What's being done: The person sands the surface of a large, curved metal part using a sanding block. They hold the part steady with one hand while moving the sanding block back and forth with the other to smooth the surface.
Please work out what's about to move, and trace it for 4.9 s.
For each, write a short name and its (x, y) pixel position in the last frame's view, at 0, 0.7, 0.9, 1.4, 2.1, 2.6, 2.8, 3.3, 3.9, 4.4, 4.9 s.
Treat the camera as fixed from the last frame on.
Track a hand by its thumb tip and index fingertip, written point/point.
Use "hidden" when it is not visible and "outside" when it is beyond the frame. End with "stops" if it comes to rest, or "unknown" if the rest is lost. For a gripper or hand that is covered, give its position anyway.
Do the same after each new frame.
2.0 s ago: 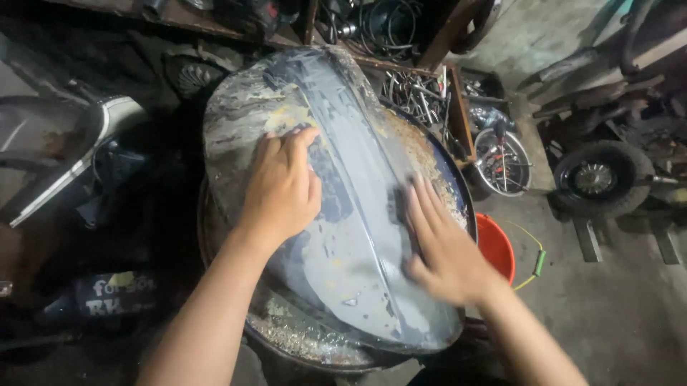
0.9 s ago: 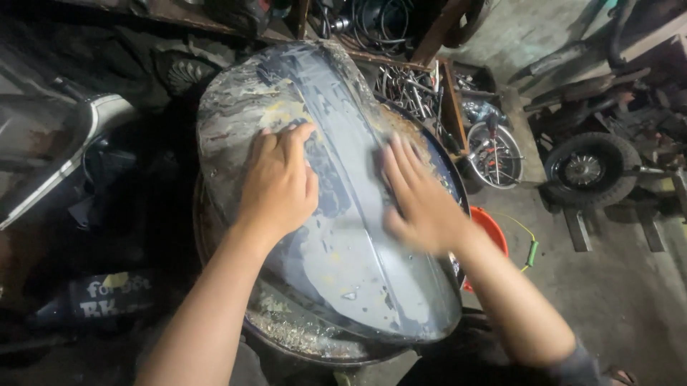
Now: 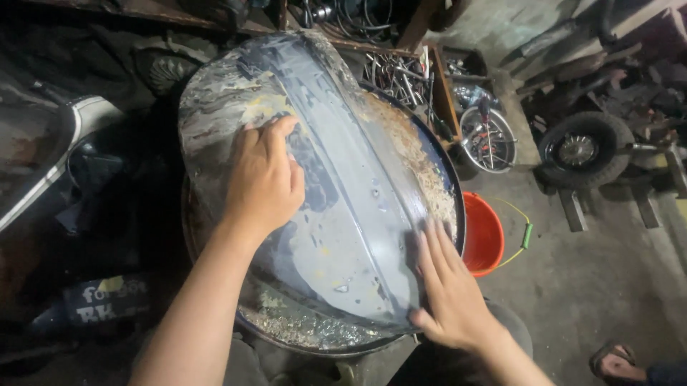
dark sanding block: (422, 249) (384, 210) (428, 285) (352, 116) (434, 277) (352, 107) (378, 162) (401, 209) (363, 140) (396, 219) (344, 97)
right hand: (410, 318)/(420, 234) (382, 258)/(375, 197) (419, 331)/(426, 274) (360, 132)/(351, 97) (424, 332)/(436, 261) (351, 143)/(351, 94) (383, 210)/(378, 146) (396, 267)/(398, 193) (363, 182)/(362, 121) (389, 282)/(397, 200) (348, 132)/(346, 85)

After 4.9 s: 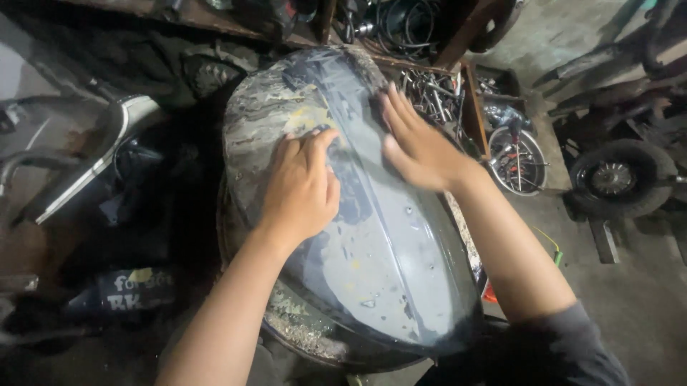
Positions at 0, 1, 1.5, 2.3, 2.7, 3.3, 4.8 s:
dark sanding block: (382, 110) (374, 91) (452, 276) (381, 104) (453, 272) (364, 76) (394, 133)
right hand: (385, 145)/(385, 98) (371, 115)/(373, 76) (433, 354)/(455, 263) (379, 140)/(380, 92) (433, 366)/(451, 261) (347, 92)/(366, 58) (401, 176)/(391, 118)

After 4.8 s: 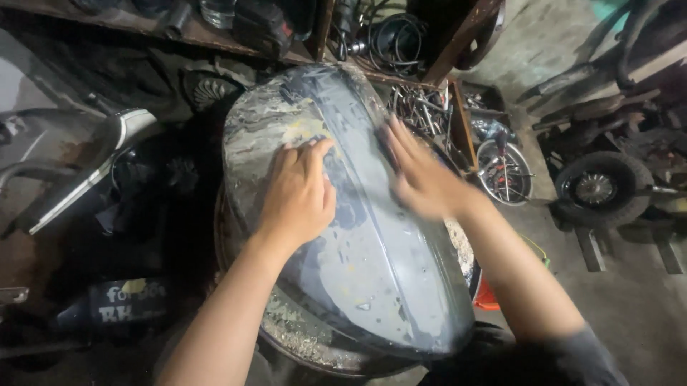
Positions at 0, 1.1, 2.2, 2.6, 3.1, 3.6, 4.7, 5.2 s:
dark sanding block: (386, 142) (378, 128) (379, 127) (453, 283) (366, 103) (435, 248) (418, 256) (386, 143)
right hand: (393, 181)/(383, 128) (377, 161)/(378, 114) (374, 164)/(379, 117) (436, 353)/(452, 273) (357, 123)/(366, 91) (417, 315)/(426, 236) (410, 321)/(413, 243) (388, 176)/(386, 129)

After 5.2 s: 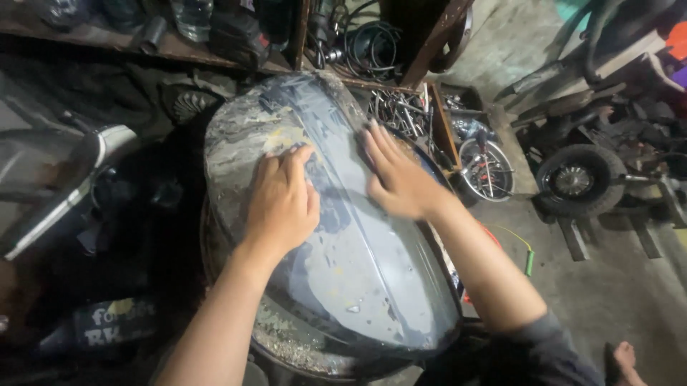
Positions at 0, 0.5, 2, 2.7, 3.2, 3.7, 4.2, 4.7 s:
dark sanding block: (366, 147) (387, 184) (422, 256) (382, 176) (398, 204) (350, 124) (427, 263) (327, 106)
right hand: (370, 179)/(366, 133) (396, 237)/(384, 174) (413, 319)/(421, 238) (392, 225)/(380, 167) (401, 257)/(395, 190) (347, 160)/(350, 113) (417, 335)/(426, 248) (319, 135)/(327, 97)

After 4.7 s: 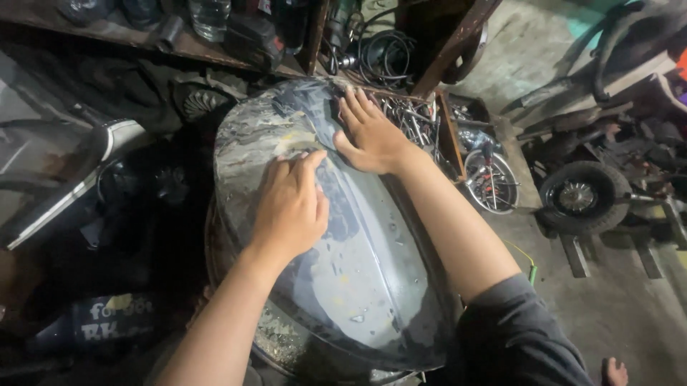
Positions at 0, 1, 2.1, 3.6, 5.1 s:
dark sanding block: (341, 110) (358, 132) (333, 112) (383, 171) (423, 257)
right hand: (332, 139)/(342, 102) (342, 173)/(358, 126) (327, 140)/(333, 102) (394, 204)/(381, 158) (419, 328)/(422, 243)

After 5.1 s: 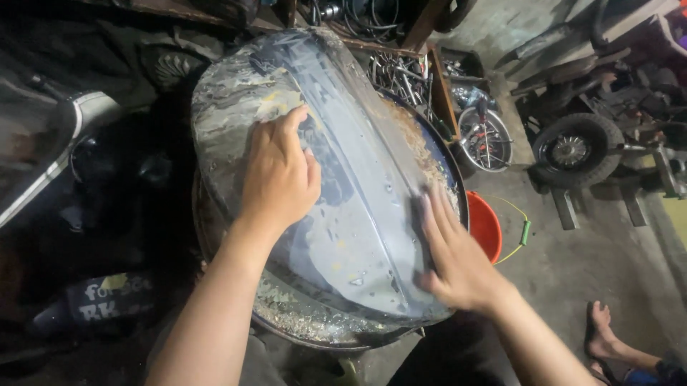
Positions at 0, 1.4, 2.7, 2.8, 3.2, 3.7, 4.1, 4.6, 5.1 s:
large curved gray metal panel: (321, 180) (338, 181) (351, 171) (352, 171) (353, 171) (350, 172) (347, 173) (348, 172) (346, 177)
dark sanding block: (423, 214) (461, 197) (435, 201) (436, 205) hidden hidden hidden hidden hidden
orange-handled brush: hidden hidden hidden hidden hidden (438, 220) (443, 205) (455, 190) (465, 110)
right hand: (421, 286)/(421, 201) (472, 195)/(461, 182) (434, 219)/(427, 203) (436, 218)/(428, 202) (424, 207)/(418, 204) (469, 250)/(457, 223) (465, 228)/(466, 211) (452, 188)/(456, 184) (476, 108)/(479, 108)

